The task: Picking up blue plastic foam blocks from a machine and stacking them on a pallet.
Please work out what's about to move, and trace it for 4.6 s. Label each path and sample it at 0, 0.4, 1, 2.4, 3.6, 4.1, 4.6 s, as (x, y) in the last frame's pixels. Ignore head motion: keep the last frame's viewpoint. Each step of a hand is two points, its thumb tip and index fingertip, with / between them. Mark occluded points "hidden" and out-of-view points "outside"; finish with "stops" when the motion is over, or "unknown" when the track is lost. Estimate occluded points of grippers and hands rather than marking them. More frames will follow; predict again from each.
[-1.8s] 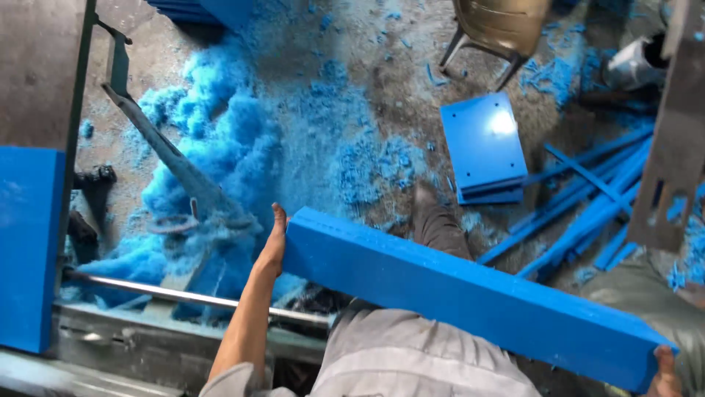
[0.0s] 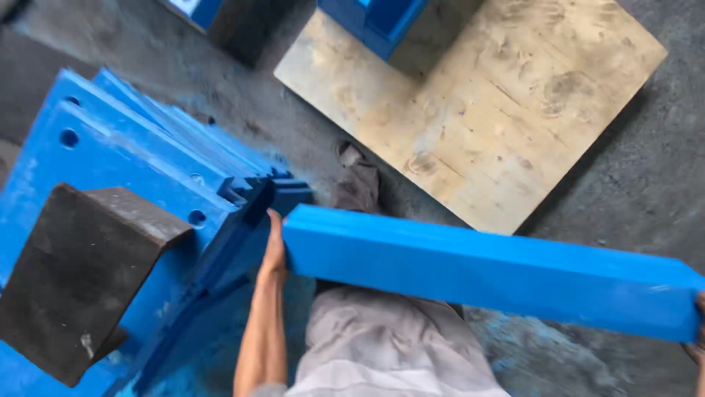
bundle of long blue plastic blocks: (490, 272) (459, 64) (413, 3) outside outside outside outside
left hand: (278, 217)/(311, 219) (274, 122)/(298, 123) (294, 108)/(313, 114) (356, 18)/(368, 28) (362, 45)/(369, 49) (379, 32)/(387, 38) (352, 56)/(360, 63)

